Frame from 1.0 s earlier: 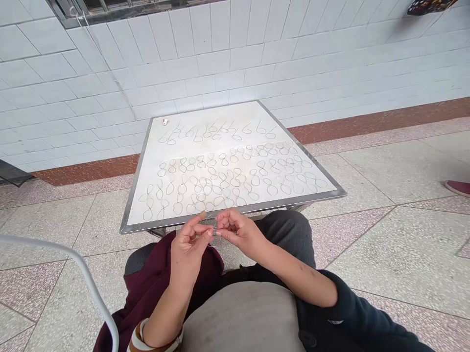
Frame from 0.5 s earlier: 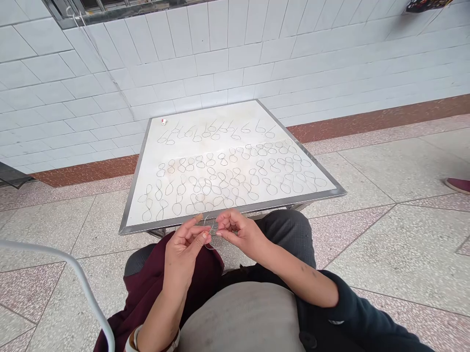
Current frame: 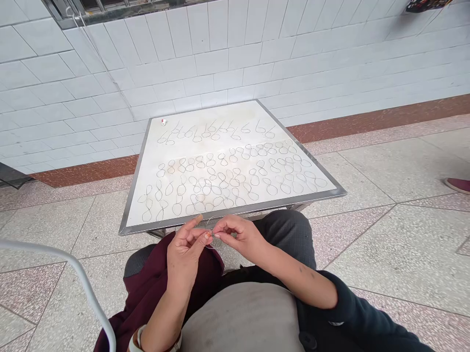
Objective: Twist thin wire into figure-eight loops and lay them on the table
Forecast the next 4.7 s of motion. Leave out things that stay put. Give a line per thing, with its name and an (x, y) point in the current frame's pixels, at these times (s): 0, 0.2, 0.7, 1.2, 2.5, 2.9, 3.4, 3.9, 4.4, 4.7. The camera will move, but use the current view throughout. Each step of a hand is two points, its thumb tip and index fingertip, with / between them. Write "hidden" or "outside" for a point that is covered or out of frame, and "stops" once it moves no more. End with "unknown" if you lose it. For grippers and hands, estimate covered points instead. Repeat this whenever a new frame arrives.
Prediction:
right hand: (218, 234)/(216, 236) (217, 234)/(215, 238) (215, 234)/(210, 238) (214, 238)/(209, 244) (219, 231)/(220, 225) (217, 234)/(216, 233) (219, 232)/(216, 233) (219, 234)/(216, 237) (218, 233)/(217, 236) (219, 230)/(219, 220)

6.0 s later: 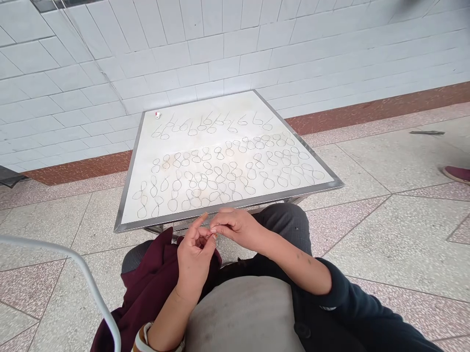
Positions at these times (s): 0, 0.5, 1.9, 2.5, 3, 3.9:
thin wire loop: (212, 231) (207, 228) (215, 234) (213, 235) (213, 236) (199, 237)
left hand: (217, 233)/(207, 215) (209, 230)/(201, 216) (219, 238)/(206, 215) (222, 242)/(210, 219) (221, 244)/(210, 222) (204, 237)/(190, 219)
right hand: (212, 228)/(211, 235) (213, 222)/(208, 227) (214, 228)/(214, 236) (217, 233)/(217, 241) (214, 234)/(214, 244) (209, 241)/(206, 251)

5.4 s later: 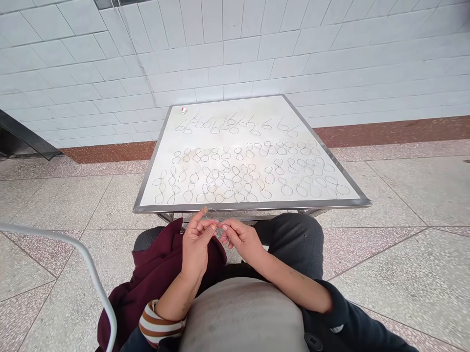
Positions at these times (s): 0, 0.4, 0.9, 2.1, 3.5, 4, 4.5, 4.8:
right hand: (224, 227)/(219, 229) (223, 225)/(220, 222) (220, 224)/(213, 224) (216, 225)/(212, 227) (216, 227)/(215, 228) (215, 226)/(216, 229) (216, 228)/(213, 233) (214, 231)/(213, 228)

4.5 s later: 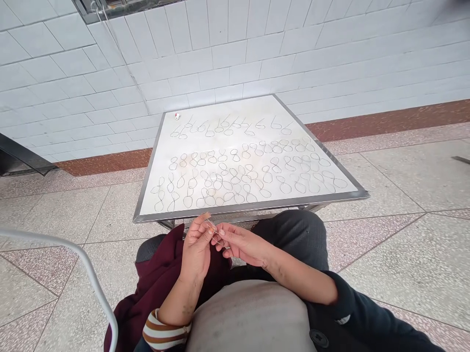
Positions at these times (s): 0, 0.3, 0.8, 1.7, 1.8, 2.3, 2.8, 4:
thin wire loop: (216, 231) (216, 232) (215, 224) (194, 189) (180, 176) (171, 173) (165, 170) (161, 168)
left hand: (214, 228)/(209, 216) (215, 228)/(209, 213) (210, 227)/(204, 217) (205, 225)/(204, 221) (215, 229)/(213, 227) (214, 229)/(213, 227) (215, 230)/(215, 227) (213, 224)/(216, 227)
right hand: (219, 233)/(216, 238) (217, 236)/(216, 233) (216, 230)/(218, 221) (193, 190)/(196, 191) (181, 176)/(183, 177) unknown

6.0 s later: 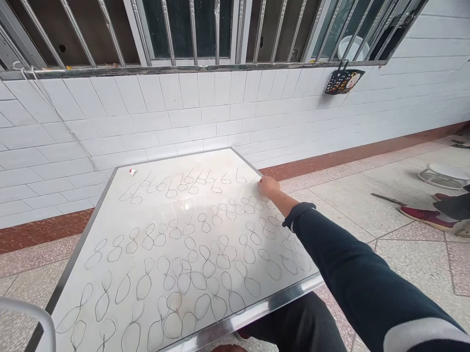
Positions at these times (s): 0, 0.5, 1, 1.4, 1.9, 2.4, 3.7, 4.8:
thin wire loop: (254, 183) (219, 237) outside outside outside outside outside outside
right hand: (258, 182)/(261, 182) (229, 257)/(226, 257) outside outside outside outside outside outside

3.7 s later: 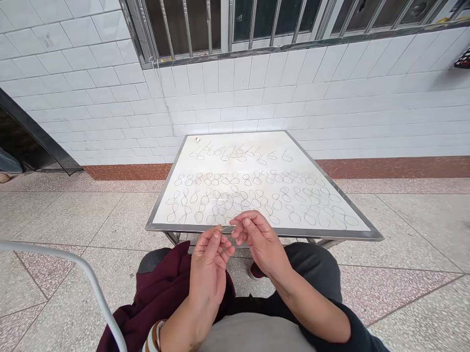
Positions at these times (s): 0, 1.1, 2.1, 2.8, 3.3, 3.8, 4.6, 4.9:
thin wire loop: (229, 226) (230, 230) (231, 242) (229, 241) (227, 242) (230, 242) stops
left hand: (220, 232)/(218, 230) (230, 243)/(226, 242) (232, 246)/(231, 245) (232, 246)/(230, 241) (229, 244)/(229, 240) (227, 245)/(214, 223) (230, 246)/(219, 227) (231, 246)/(221, 227)
right hand: (244, 219)/(236, 220) (245, 234)/(226, 220) (242, 240)/(230, 241) (245, 244)/(229, 243) (243, 244)/(228, 244) (240, 240)/(231, 242) (233, 234)/(232, 240) (234, 234)/(231, 240)

